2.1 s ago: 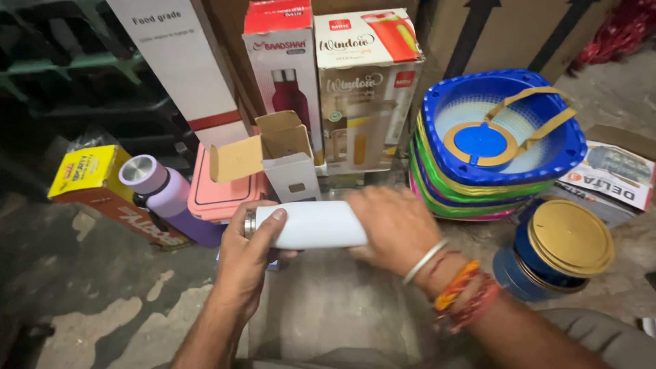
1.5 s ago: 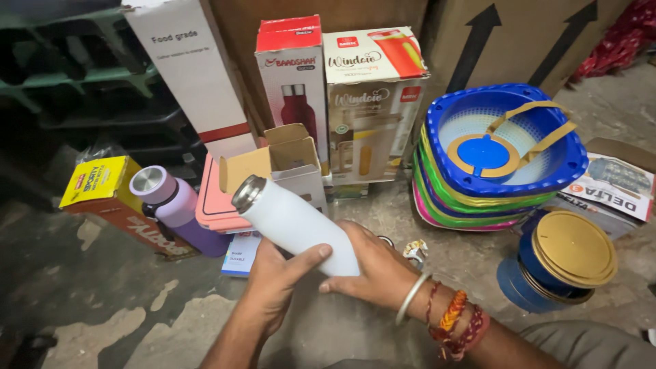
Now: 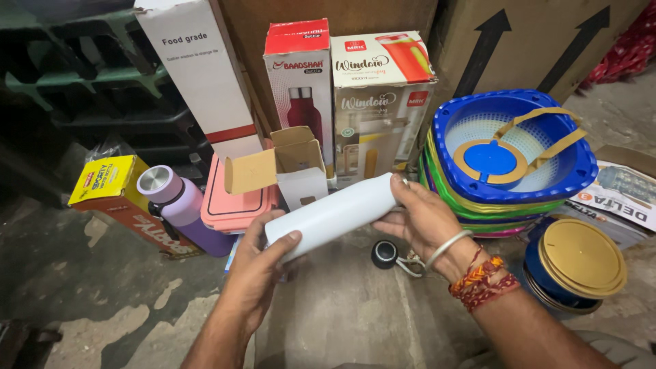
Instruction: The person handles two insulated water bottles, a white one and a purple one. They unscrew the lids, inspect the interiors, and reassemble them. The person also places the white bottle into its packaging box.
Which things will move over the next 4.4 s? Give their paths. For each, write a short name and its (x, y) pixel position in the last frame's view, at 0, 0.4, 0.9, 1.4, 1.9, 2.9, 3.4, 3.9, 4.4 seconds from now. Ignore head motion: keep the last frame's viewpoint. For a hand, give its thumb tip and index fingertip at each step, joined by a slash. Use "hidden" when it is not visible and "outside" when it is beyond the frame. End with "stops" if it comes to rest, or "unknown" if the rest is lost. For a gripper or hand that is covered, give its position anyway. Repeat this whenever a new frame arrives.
white insulated bottle: (333, 214) (337, 221) (342, 225) (345, 225) (343, 245) (337, 255) stops
black bottle cap with rope loop: (384, 253) (384, 253) (384, 253) (384, 253) (383, 255) (381, 257) (378, 221) (361, 204) (346, 219)
left hand: (288, 239)/(281, 222) (306, 242)/(295, 222) (284, 230)/(298, 206) (311, 247)/(303, 222) (348, 270)/(330, 216) (350, 267)/(326, 221) (352, 267)/(327, 222) stops
right hand: (396, 179)/(381, 184) (390, 183)/(379, 191) (400, 189)/(379, 203) (401, 189)/(391, 192) (339, 255)/(350, 209) (384, 276)/(376, 245) (386, 211)/(378, 216) (362, 222)/(360, 185) (346, 243)/(342, 196)

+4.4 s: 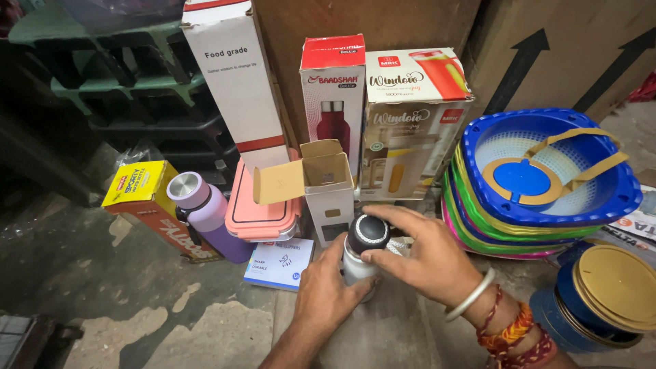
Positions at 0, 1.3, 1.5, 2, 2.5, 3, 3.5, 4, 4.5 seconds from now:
black bottle cap with rope loop: (369, 234) (362, 242) (361, 243) (362, 243) (362, 238) (358, 247) (360, 245) (370, 245) (428, 209)
left hand: (373, 281)/(352, 235) (374, 280)/(354, 232) (375, 277)/(351, 228) (369, 283)/(348, 234) (373, 283)/(357, 232) (373, 283)/(344, 233) (371, 284)/(354, 228) (367, 289)/(353, 236) (299, 232)/(320, 256)
right hand: (368, 258)/(365, 210) (370, 258)/(349, 222) (383, 255)/(349, 221) (367, 267)/(344, 216) (343, 254)/(366, 220) (376, 261)/(343, 234) (347, 269)/(358, 223) (362, 271)/(364, 220) (418, 216)/(411, 200)

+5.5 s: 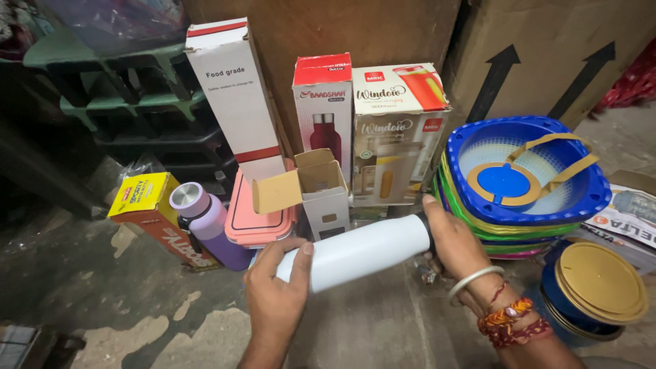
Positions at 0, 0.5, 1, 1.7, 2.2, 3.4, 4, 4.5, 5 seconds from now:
white insulated bottle: (354, 255) (347, 246) (348, 249) (364, 258) (381, 263) (377, 255) (375, 265) (347, 239) (345, 232)
black bottle cap with rope loop: (428, 232) (420, 229) (412, 215) (431, 228) (455, 206) (402, 187) (304, 251) (261, 244) (259, 242)
left hand: (307, 244)/(301, 241) (286, 233)/(287, 241) (292, 244)/(310, 258) (304, 251)/(322, 267) (337, 267)/(357, 274) (378, 301)/(352, 242) (339, 259)/(328, 240) (281, 236)/(296, 231) (277, 230)/(294, 228)
right hand: (430, 199)/(417, 234) (428, 199)/(419, 218) (395, 217)/(414, 188) (439, 192)/(414, 210) (431, 195)/(444, 189) (362, 240)/(385, 208) (356, 289)/(352, 232) (387, 247)/(390, 213) (403, 222)/(394, 208)

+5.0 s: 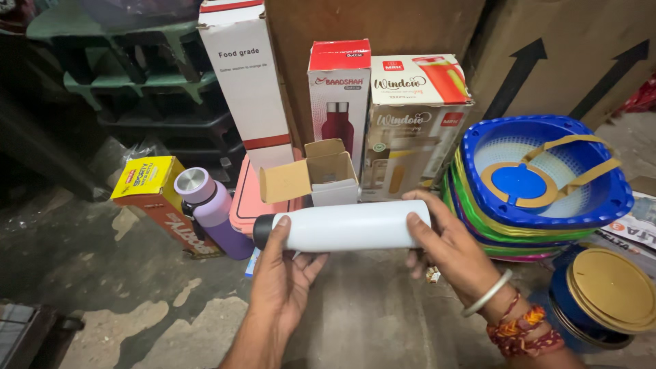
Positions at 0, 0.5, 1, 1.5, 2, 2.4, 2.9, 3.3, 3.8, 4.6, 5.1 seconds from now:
white insulated bottle: (351, 227) (362, 231) (372, 237) (361, 236) (362, 240) (358, 243) (353, 241) (380, 254) (383, 258) (387, 269) (365, 256)
black bottle cap with rope loop: (263, 232) (282, 242) (296, 256) (277, 239) (280, 258) (272, 242) (284, 253) (298, 259) (305, 262) (307, 268) (351, 228)
left hand: (282, 221)/(299, 219) (271, 215)/(299, 215) (297, 225)/(314, 240) (308, 238)/(300, 211) (283, 220)/(298, 239) (296, 229)/(292, 227) (285, 224)/(300, 231) (314, 241)/(316, 249) (326, 246)/(317, 249) (329, 250)/(317, 245) (297, 234)/(326, 226)
right hand: (411, 218)/(402, 204) (429, 214)/(424, 200) (443, 203)/(431, 202) (429, 212)/(415, 216) (422, 227)/(419, 203) (426, 213)/(406, 228) (427, 211)/(414, 205) (331, 294)/(334, 238) (361, 281)/(351, 236) (341, 301)/(330, 242) (355, 277)/(366, 216)

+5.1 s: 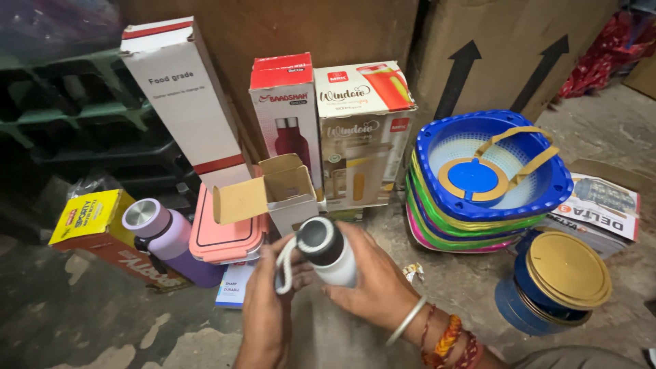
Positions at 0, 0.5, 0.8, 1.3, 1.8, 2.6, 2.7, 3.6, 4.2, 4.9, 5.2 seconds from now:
white insulated bottle: (336, 266) (345, 271) (356, 273) (349, 267) (320, 257) (325, 268) (315, 273) (349, 254) (348, 256) (354, 247) (350, 261)
black bottle cap with rope loop: (320, 240) (367, 215) (398, 227) (428, 213) (397, 237) (401, 248) (394, 251) (423, 222) (418, 221) (413, 190) (348, 232)
left hand: (267, 253)/(296, 240) (353, 312)/(331, 251) (361, 322)/(340, 251) (280, 253)/(304, 280) (260, 242)/(266, 238) (240, 250)/(258, 267) (214, 246)/(242, 271) (325, 300)/(305, 248) (271, 246)/(300, 257) (340, 296)/(321, 245) (300, 268)/(297, 232)
right hand: (329, 289)/(333, 226) (350, 243)/(348, 218) (399, 198)/(395, 199) (429, 187)/(424, 192) (392, 216)/(383, 217) (395, 219)/(387, 212) (387, 224)/(380, 214) (414, 200)/(413, 200) (409, 205)/(409, 202) (361, 239)/(366, 209) (336, 276)/(352, 220)

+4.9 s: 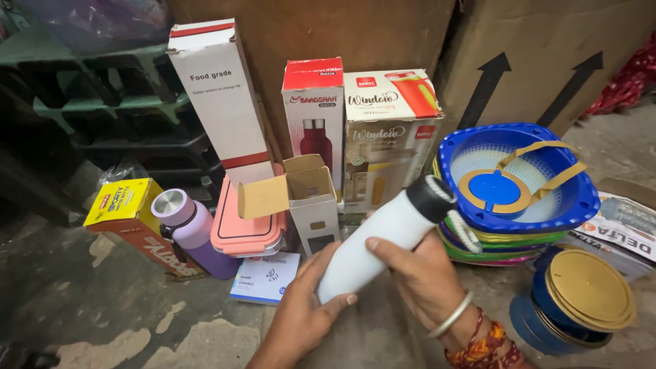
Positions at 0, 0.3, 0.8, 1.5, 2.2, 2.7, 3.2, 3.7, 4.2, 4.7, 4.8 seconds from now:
white insulated bottle: (369, 251) (364, 264) (384, 266) (367, 276) (336, 264) (345, 285) (373, 269) (384, 264) (389, 266) (414, 179) (407, 165)
black bottle cap with rope loop: (432, 198) (364, 236) (315, 273) (288, 275) (273, 251) (342, 261) (373, 232) (392, 218) (407, 197) (466, 70) (468, 51)
small open white bottle box: (313, 208) (313, 208) (313, 208) (313, 208) (313, 208) (313, 208) (313, 208) (313, 208) (327, 249) (337, 274) (335, 247)
left hand: (352, 299)/(336, 246) (315, 268)/(313, 232) (341, 278)/(332, 262) (311, 272)/(308, 265) (300, 266)/(283, 233) (360, 285)/(341, 238) (300, 248)/(284, 230) (314, 229)/(293, 191) (308, 224)/(307, 218) (329, 241)/(327, 232) (323, 234)/(317, 227)
right hand: (378, 243)/(383, 214) (350, 278)/(368, 224) (355, 297)/(344, 243) (347, 306)/(333, 252) (353, 298)/(355, 238) (351, 294)/(349, 229) (361, 271)/(388, 198) (366, 257)/(410, 189) (375, 243)/(430, 167) (409, 129)/(508, 41) (407, 109)/(514, 18)

